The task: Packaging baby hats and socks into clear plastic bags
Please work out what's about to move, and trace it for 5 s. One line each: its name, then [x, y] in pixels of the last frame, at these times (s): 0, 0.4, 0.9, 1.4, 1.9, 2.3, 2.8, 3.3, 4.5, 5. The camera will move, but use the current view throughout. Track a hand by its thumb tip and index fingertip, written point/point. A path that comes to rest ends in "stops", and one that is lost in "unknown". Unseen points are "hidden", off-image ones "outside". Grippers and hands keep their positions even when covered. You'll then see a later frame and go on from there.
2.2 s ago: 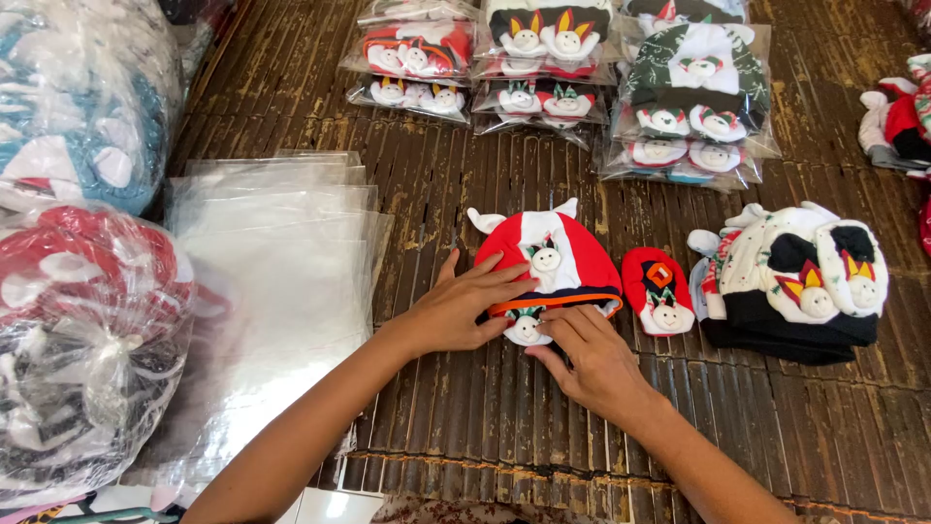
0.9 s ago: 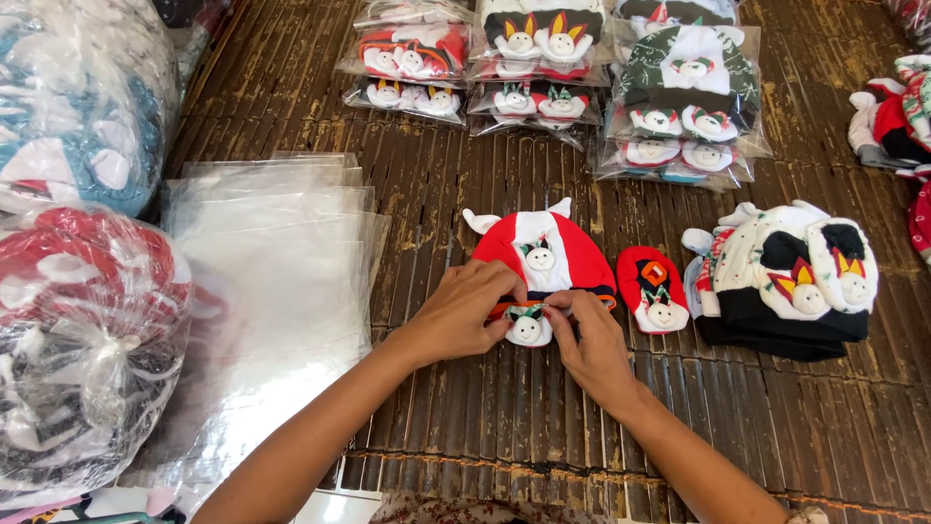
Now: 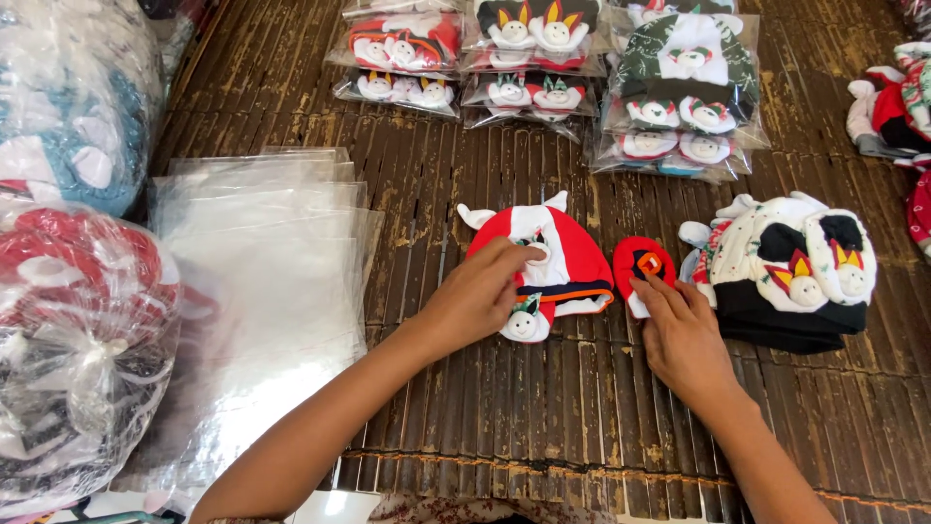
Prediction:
red baby sock with animal face: [644, 272] [615, 295] [575, 325] [566, 316] [574, 321] [570, 319] [571, 316] [573, 319] stops
left hand: [503, 288]/[538, 257] [541, 296]/[551, 285] [560, 280]/[559, 279] [554, 307]/[561, 294] [514, 333]/[527, 312] [515, 324]/[527, 304] [509, 339]/[527, 317] [521, 339]/[523, 323] [558, 307]/[567, 304] [555, 314]/[572, 300]
right hand: [651, 325]/[639, 279] [646, 332]/[644, 308] [585, 366]/[587, 350] [559, 334]/[571, 306] [569, 349]/[575, 311] [577, 335]/[573, 309] [580, 333]/[573, 309] [579, 338]/[571, 320] [581, 335]/[600, 322] [591, 323]/[592, 316]

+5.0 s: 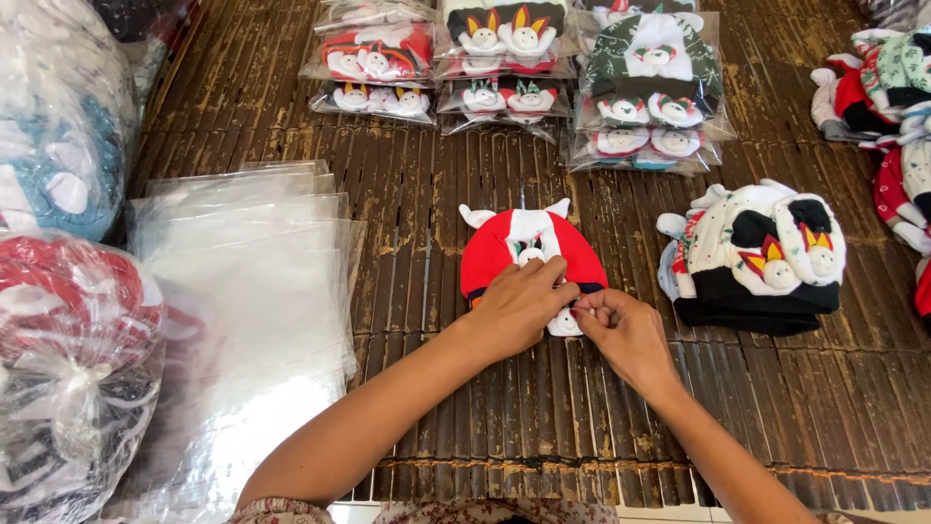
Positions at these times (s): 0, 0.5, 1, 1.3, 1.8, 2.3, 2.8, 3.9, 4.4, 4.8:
left hand: [545, 312]/[561, 297] [541, 316]/[563, 296] [557, 301]/[560, 298] [543, 279]/[541, 275] [487, 310]/[494, 300] [482, 308]/[479, 306] [479, 306]/[493, 300] [518, 304]/[525, 293] [523, 296]/[520, 293] [439, 298]/[449, 285]
right hand: [580, 319]/[581, 312] [586, 314]/[586, 305] [591, 307]/[599, 302] [595, 302]/[601, 296] [534, 309]/[523, 304] [533, 313]/[518, 310] [551, 295]/[536, 292] [583, 266]/[580, 262] [578, 279]/[576, 276] [577, 292]/[584, 268]

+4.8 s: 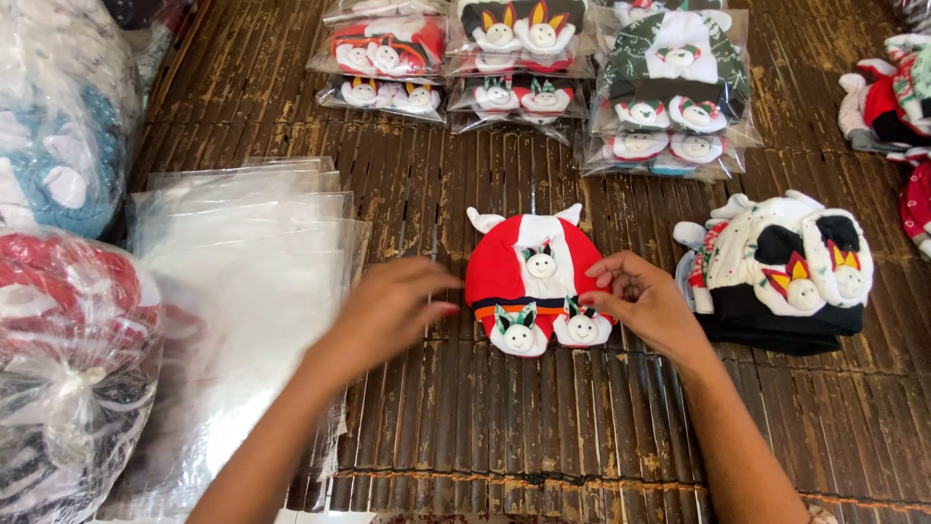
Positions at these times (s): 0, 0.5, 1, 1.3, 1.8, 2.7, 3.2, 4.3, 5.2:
red and white baby hat: [540, 266] [538, 262] [544, 265] [544, 265] [544, 265] [541, 265] [542, 262] [556, 341] [572, 348]
red baby sock with animal face: [518, 332] [518, 332] [518, 332] [518, 332] [518, 332] [518, 332] [520, 329] [577, 421] [572, 422]
red baby sock with animal face: [582, 325] [579, 323] [579, 323] [579, 323] [579, 323] [581, 318] [580, 314] [621, 388] [636, 365]
clear plastic bag: [262, 346] [270, 342] [386, 289] [485, 237] [500, 230] [495, 212] [491, 212] [457, 232] [464, 239]
left hand: [443, 302]/[454, 289] [269, 330]/[266, 324] [363, 265]/[363, 255] [530, 297]/[492, 206] [518, 317]/[513, 265] [488, 236]/[479, 241] [507, 272]/[512, 260] [514, 276]/[522, 278] [526, 295]/[540, 270]
right hand: [585, 298]/[592, 273] [600, 284]/[590, 274] [541, 333]/[539, 271] [527, 290]/[520, 308] [573, 256]/[571, 286] [595, 267]/[624, 287] [561, 270]/[570, 264] [591, 350]/[597, 297] [517, 355]/[520, 333]

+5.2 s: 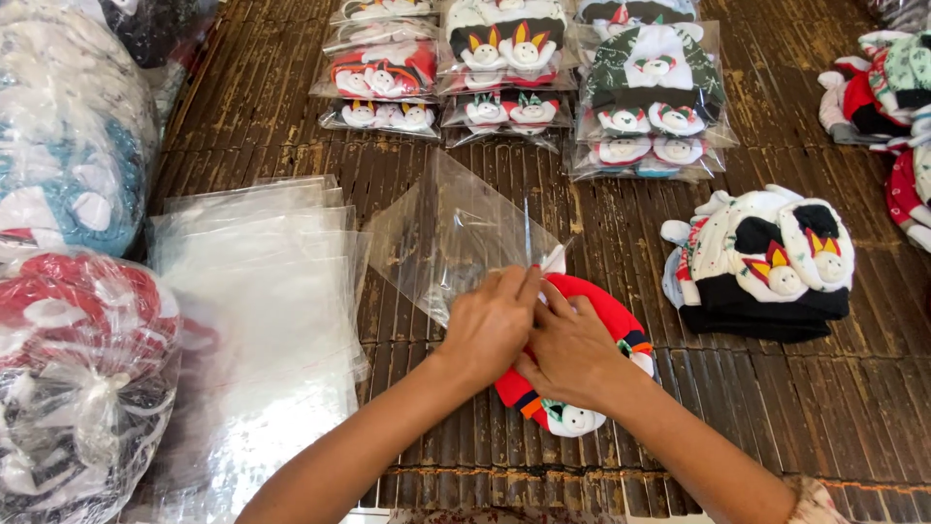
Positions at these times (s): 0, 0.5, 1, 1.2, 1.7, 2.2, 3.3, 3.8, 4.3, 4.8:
red and white baby hat: [572, 346] [557, 340] [550, 339] [552, 331] [535, 314] [526, 297] [535, 294] [529, 276] [533, 268] [532, 267]
red baby sock with animal face: [572, 416] [574, 411] [574, 406] [570, 398] [545, 386] [535, 362] [510, 349] [503, 327] [509, 312] [512, 313]
red baby sock with animal face: [634, 360] [621, 370] [609, 359] [607, 355] [589, 344] [583, 323] [573, 341] [564, 326] [569, 309] [568, 312]
clear plastic bag: [460, 245] [457, 250] [463, 252] [471, 252] [491, 260] [490, 257] [528, 272] [527, 262] [532, 258] [533, 257]
left hand: [524, 296]/[537, 272] [529, 300]/[549, 252] [526, 305]/[555, 264] [528, 319]/[567, 278] [545, 326]/[585, 294] [535, 401]/[534, 296] [491, 367]/[499, 293] [467, 330]/[487, 292] [472, 323]/[484, 287] [510, 326]/[495, 281]
right hand: [518, 355]/[521, 335] [619, 321]/[629, 300] [598, 324]/[592, 310] [600, 319]/[593, 302] [586, 308]/[588, 289] [626, 346]/[616, 254] [599, 359]/[602, 322] [576, 347]/[580, 307] [592, 326]/[590, 294] [582, 340]/[584, 302]

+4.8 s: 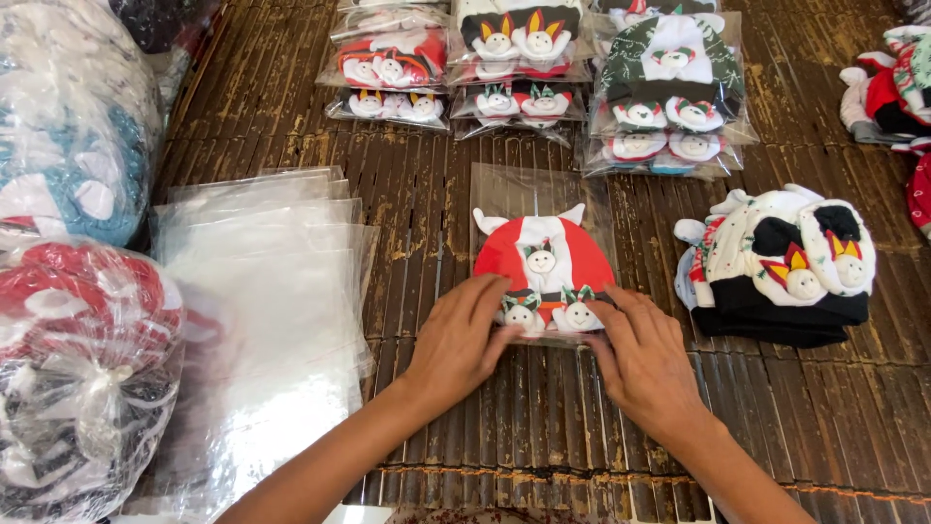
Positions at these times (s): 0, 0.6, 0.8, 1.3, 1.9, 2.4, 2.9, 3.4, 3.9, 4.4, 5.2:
red and white baby hat: [543, 266] [544, 266] [545, 263] [551, 280] [547, 277] [540, 240] [535, 227] [538, 223] [537, 224] [536, 224] [535, 240]
red baby sock with animal face: [521, 313] [519, 317] [520, 314] [527, 333] [524, 326] [512, 280] [508, 270] [512, 267] [508, 265] [509, 266] [504, 281]
red baby sock with animal face: [577, 311] [581, 314] [584, 310] [590, 324] [589, 323] [576, 281] [568, 268] [571, 266] [570, 267] [570, 266] [564, 282]
clear plastic bag: [543, 255] [544, 255] [544, 255] [548, 277] [545, 275] [538, 271] [534, 269] [540, 266] [541, 271] [540, 270] [535, 250]
left hand: [517, 325]/[503, 279] [505, 319]/[486, 297] [478, 318]/[469, 305] [490, 335]/[479, 326] [535, 359]/[554, 319] [531, 349]/[557, 320] [531, 373]/[549, 322] [469, 277]/[467, 290] [463, 290]/[463, 289] [473, 300]/[470, 298] [459, 306]/[463, 305]
right hand: [591, 341]/[594, 302] [588, 344]/[611, 293] [618, 330]/[630, 287] [635, 337]/[646, 342] [560, 399]/[540, 349] [544, 345]/[523, 297] [546, 389]/[536, 327] [634, 277]/[628, 283] [628, 284]/[623, 285] [619, 283]/[617, 289] [616, 298]/[608, 295]

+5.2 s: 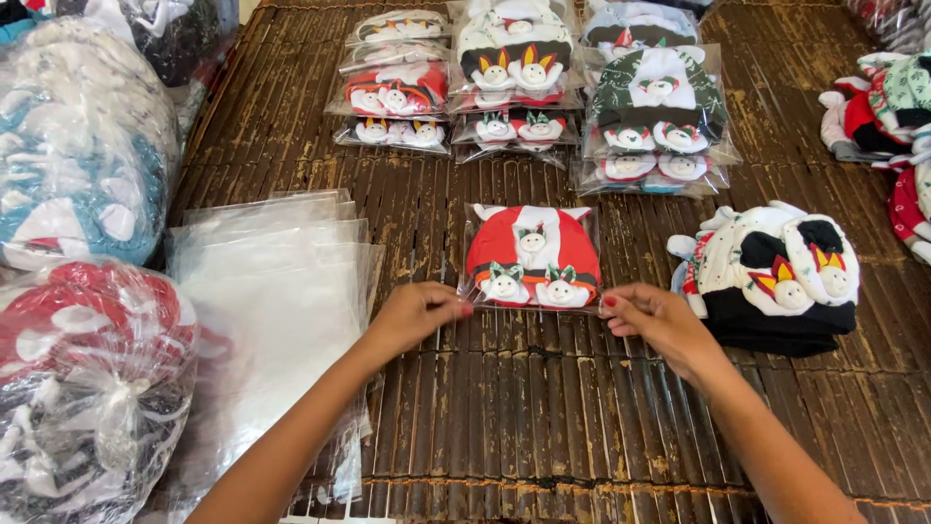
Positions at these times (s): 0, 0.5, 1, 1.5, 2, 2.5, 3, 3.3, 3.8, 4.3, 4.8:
red and white baby hat: [532, 247] [523, 241] [504, 188] [511, 185] [510, 183] [509, 146] stops
red baby sock with animal face: [503, 285] [499, 280] [480, 217] [481, 201] [481, 186] [482, 173] stops
red baby sock with animal face: [561, 288] [552, 283] [528, 222] [542, 218] [536, 194] [531, 176] stops
clear plastic bag: [532, 258] [522, 250] [504, 195] [511, 192] [510, 189] [508, 152] stops
white and black baby hat with matching socks: [778, 278] [778, 278] [778, 278] [778, 278] [778, 278] [778, 278] [778, 278] [778, 278] [778, 246] [546, 320] [544, 323]
left hand: [460, 312]/[463, 311] [472, 282]/[457, 258] [456, 220]/[444, 199] [489, 246]/[536, 202] [486, 236]/[522, 197] [493, 189]/[520, 156] [494, 210]/[523, 175] [494, 237]/[527, 194] [534, 328]/[553, 296] [512, 284]/[495, 278] [512, 302]/[493, 264]
right hand: [611, 303]/[604, 301] [586, 283]/[591, 251] [562, 229]/[554, 206] [571, 247]/[575, 204] [546, 240]/[525, 206] [541, 195]/[528, 161] [547, 227]/[537, 192] [651, 313]/[643, 267] [810, 278]/[783, 235] [518, 388]/[503, 351] [583, 301]/[598, 294]

